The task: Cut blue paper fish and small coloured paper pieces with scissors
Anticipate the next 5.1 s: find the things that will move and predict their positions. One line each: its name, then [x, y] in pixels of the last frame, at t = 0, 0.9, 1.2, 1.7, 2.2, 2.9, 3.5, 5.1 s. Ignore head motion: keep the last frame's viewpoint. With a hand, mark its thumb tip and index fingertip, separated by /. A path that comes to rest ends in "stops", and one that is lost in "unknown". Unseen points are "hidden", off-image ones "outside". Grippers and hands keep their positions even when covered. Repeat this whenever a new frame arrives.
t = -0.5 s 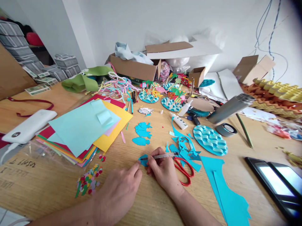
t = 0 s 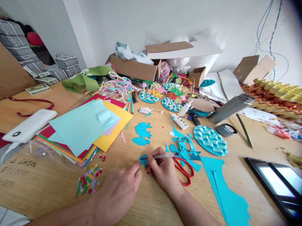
grey pen: [159, 156] [159, 156] [159, 156] [159, 156] [160, 156] [170, 157] [169, 162] hidden
round blue paper fish: [144, 161] [144, 161] [144, 161] [144, 161] [144, 161] [145, 161] [136, 170] [136, 170]
left hand: [129, 178]/[139, 173] [129, 178]/[138, 173] [129, 178]/[138, 173] [129, 178]/[138, 173] [129, 178]/[138, 173] [129, 178]/[138, 175] [127, 156]/[135, 152] unknown
right hand: [146, 154]/[151, 159] [146, 154]/[151, 159] [146, 154]/[151, 159] [146, 154]/[151, 159] [146, 154]/[151, 159] [157, 152]/[159, 158] [162, 151]/[159, 148] unknown

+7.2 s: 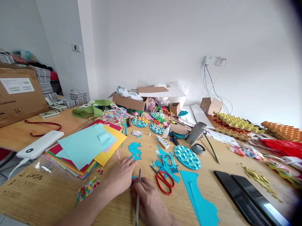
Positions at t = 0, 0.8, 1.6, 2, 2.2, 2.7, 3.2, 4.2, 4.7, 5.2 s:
grey pen: [138, 197] [150, 176] [152, 163] [149, 165] [149, 166] [147, 163] stops
oval blue paper fish: [134, 178] [136, 172] [136, 169] stops
left hand: [128, 171]/[137, 161] [133, 185]/[137, 175] [139, 190]/[138, 176] [138, 190]/[138, 176] [138, 189]/[138, 175] [137, 195]/[137, 179] [137, 195]/[137, 180] [132, 187]/[133, 178] [128, 183]/[132, 177] [127, 182]/[130, 184]
right hand: [137, 191]/[132, 196] [145, 168]/[140, 168] [146, 156]/[140, 161] [139, 161]/[141, 166] [139, 163]/[141, 164] [138, 161]/[140, 165] stops

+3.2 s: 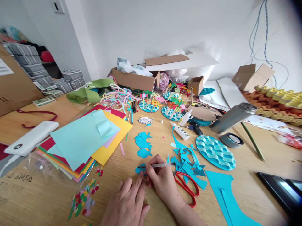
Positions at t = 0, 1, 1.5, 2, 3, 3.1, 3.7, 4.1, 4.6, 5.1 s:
left hand: [146, 204]/[146, 182] [139, 195]/[140, 182] [133, 190]/[139, 181] [132, 189]/[137, 189] [121, 184]/[136, 171] stops

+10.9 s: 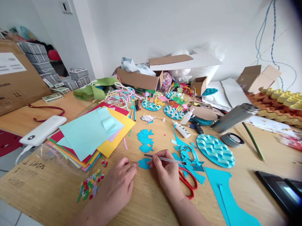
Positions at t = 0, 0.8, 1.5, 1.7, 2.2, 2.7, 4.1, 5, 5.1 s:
grey pen: [165, 159] [159, 157] stops
right hand: [153, 153]/[156, 159] [148, 154]/[151, 159] [147, 156]/[150, 160] stops

